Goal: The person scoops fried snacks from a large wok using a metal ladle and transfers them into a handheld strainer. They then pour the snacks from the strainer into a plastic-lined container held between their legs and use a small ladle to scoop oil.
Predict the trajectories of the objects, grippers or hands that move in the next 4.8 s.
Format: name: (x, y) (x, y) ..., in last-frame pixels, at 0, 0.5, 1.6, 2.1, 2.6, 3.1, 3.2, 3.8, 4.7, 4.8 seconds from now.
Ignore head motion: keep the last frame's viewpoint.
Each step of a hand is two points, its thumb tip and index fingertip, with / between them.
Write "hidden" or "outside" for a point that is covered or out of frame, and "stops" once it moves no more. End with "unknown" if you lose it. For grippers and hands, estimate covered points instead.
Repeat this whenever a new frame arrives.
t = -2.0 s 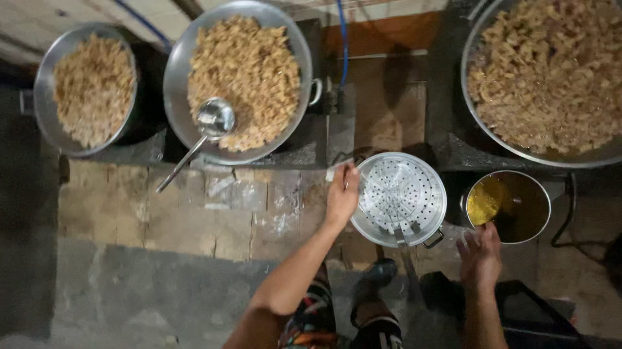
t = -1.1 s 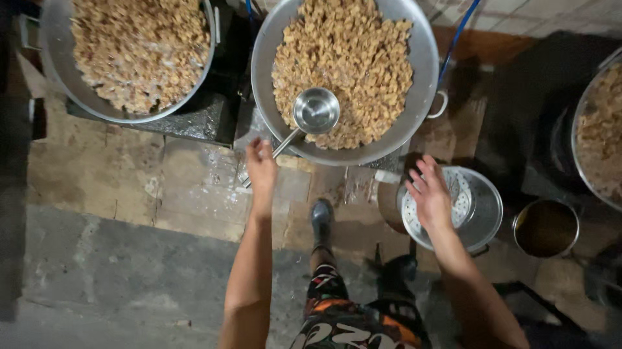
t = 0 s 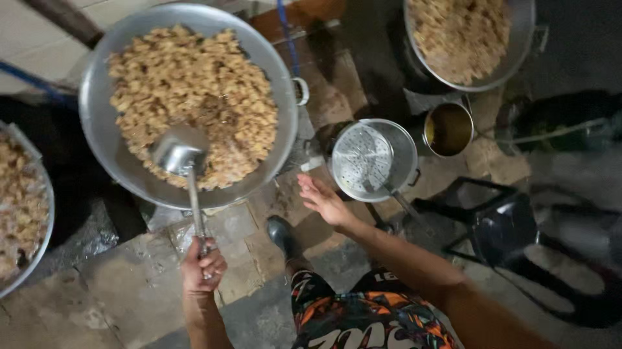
steel ladle with long handle: (183, 157) (222, 146) (405, 111) (417, 109) (413, 117) (462, 51) (443, 48) (458, 107) (424, 145) (416, 150)
wire mesh strainer with long flat handle: (368, 165) (368, 165) (368, 165) (368, 165) (368, 165) (368, 165) (368, 165) (336, 172) (410, 169) (428, 156)
left hand: (194, 239)/(209, 245) (263, 222)/(256, 223) (391, 213)/(384, 206) (400, 188)/(398, 188) (389, 191)/(386, 191) (369, 222)/(356, 219) (370, 231)/(353, 234) (350, 221)/(342, 224) (411, 242)/(407, 248) (425, 235)/(421, 242)
right hand: (308, 187)/(302, 177) (337, 187)/(323, 185) (419, 159)/(410, 168) (430, 159)/(422, 167) (438, 161)/(431, 169) (477, 109)/(468, 116) (473, 106)/(465, 112) (469, 120)/(459, 127) (446, 172)/(442, 178) (432, 169)/(428, 177)

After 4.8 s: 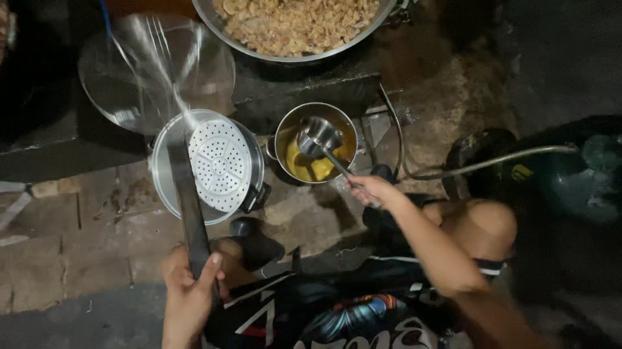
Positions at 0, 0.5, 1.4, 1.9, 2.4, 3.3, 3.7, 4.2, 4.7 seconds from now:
steel ladle with long handle: (321, 142) (313, 142) (321, 141) (329, 137) (332, 144) (353, 132) (373, 37) outside outside
wire mesh strainer with long flat handle: (158, 78) outside outside (196, 164) (282, 213) (296, 150) (290, 143) (282, 138) (286, 135)
left hand: (219, 255)/(218, 268) (270, 178)/(263, 180) (242, 227)/(236, 216) (218, 302)/(213, 292) (267, 279)/(265, 272) (225, 235)/(222, 226) (225, 232)/(222, 226) (226, 229)/(221, 225) (237, 228)/(233, 220)
right hand: (351, 176)/(346, 187) (332, 164)/(323, 170) (335, 169)/(336, 179) (359, 193)/(362, 197) (369, 207)/(373, 207) (385, 200)/(375, 201) (435, 159)/(412, 154) outside (376, 20)/(382, 16)

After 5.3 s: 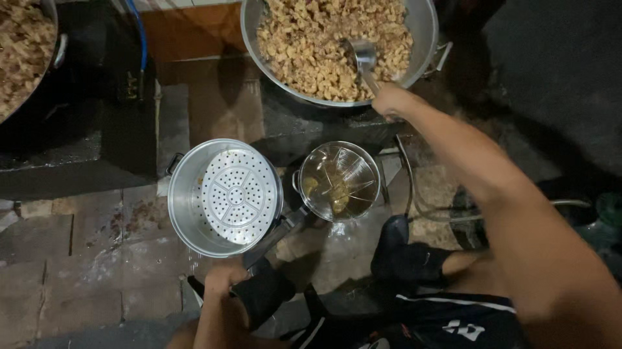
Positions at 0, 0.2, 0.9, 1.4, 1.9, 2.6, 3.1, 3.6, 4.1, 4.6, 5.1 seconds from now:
steel ladle with long handle: (363, 57) (354, 64) (350, 59) (355, 62) (369, 75) (350, 165) (356, 194) (357, 173) (358, 187) (375, 60) (406, 23)
wire mesh strainer with long flat handle: (338, 182) (338, 185) (337, 183) (335, 183) (336, 183) (331, 190) (330, 190) (330, 189) (327, 192) (328, 184) (333, 182)
left hand: (246, 278)/(241, 268) (246, 277)/(240, 267) (244, 273)/(239, 264) (243, 270)/(238, 263) (242, 270)/(238, 263) (238, 270)/(235, 262) (236, 270)/(238, 261) (235, 265)/(236, 259) (237, 266)/(238, 263) (243, 258)/(241, 258) (248, 267)/(247, 265)
right hand: (379, 112)/(379, 111) (362, 112)/(362, 111) (373, 100)/(374, 102) (384, 105)/(381, 109) (412, 131)/(405, 132) (405, 237)/(395, 233) (385, 252)/(387, 246) (401, 251)/(404, 228) (411, 262)/(394, 257) (440, 139)/(422, 142) (403, 67)/(419, 46)

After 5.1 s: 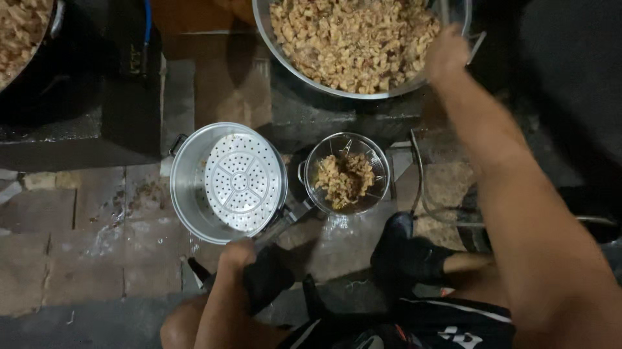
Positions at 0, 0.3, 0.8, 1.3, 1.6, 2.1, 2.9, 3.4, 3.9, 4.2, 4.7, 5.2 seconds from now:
steel ladle with long handle: (444, 8) (422, 8) (375, 32) (361, 38) (375, 37) (413, 54) (382, 174) (363, 165) (357, 176) (380, 164) (394, 162) (382, 178)
left hand: (252, 255)/(251, 252) (251, 257)/(252, 252) (250, 255)/(252, 249) (248, 253)/(248, 247) (247, 248)/(246, 243) (246, 245)/(245, 239) (243, 241)/(246, 230) (246, 246)/(246, 231) (245, 246)/(244, 232) (243, 248)/(246, 234) (249, 250)/(245, 243) (250, 250)/(250, 239)
right hand: (434, 57)/(456, 34) (427, 76)/(434, 67) (384, 87)/(389, 88) (390, 73)/(386, 79) (401, 80)/(399, 85) (469, 150)/(451, 147) (405, 238)/(407, 237) (399, 243)/(400, 219) (404, 264)/(405, 232) (409, 249)/(416, 223) (418, 253)/(425, 232) (414, 261)/(413, 247)

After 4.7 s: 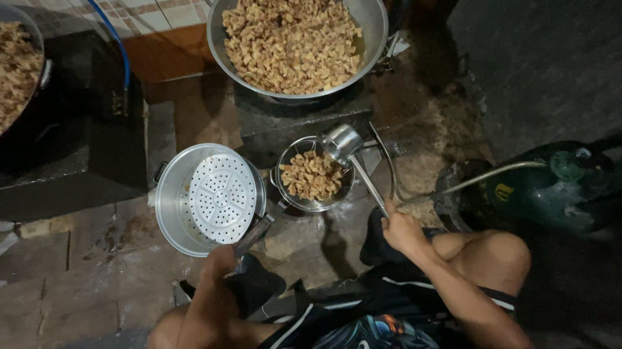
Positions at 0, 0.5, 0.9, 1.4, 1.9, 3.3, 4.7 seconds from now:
steel ladle with long handle: (344, 145) (337, 162) (338, 160) (334, 14) (343, 14) (314, 51) (348, 160)
right hand: (383, 220)/(385, 201) (380, 227)/(379, 217) (407, 229)/(388, 225) (373, 70)/(374, 78) (356, 64)/(364, 54) (359, 91)/(355, 93) (376, 221)/(377, 218)

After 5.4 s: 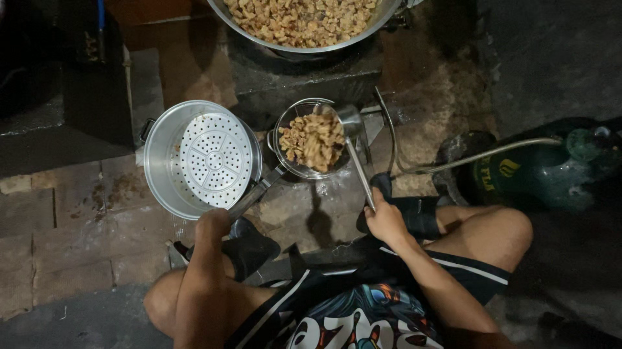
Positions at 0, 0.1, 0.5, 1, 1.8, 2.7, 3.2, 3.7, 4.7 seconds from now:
steel ladle with long handle: (347, 124) (340, 126) (338, 118) (350, 112) (346, 116) (341, 134) outside outside (310, 0)
left hand: (222, 226)/(222, 222) (223, 225)/(223, 222) (223, 225)/(223, 222) (223, 226)/(224, 224) (224, 223)/(222, 221) (224, 226)/(226, 223) (227, 231)/(227, 227) (226, 239)/(226, 229) (228, 233)/(225, 225)
right hand: (367, 209)/(374, 187) (366, 210)/(370, 187) (373, 201)/(379, 178) (377, 190)/(382, 170) (385, 191)/(388, 165) (390, 202)/(378, 197) (414, 82)/(405, 81) (380, 20)/(390, 1) (358, 40)/(354, 45)

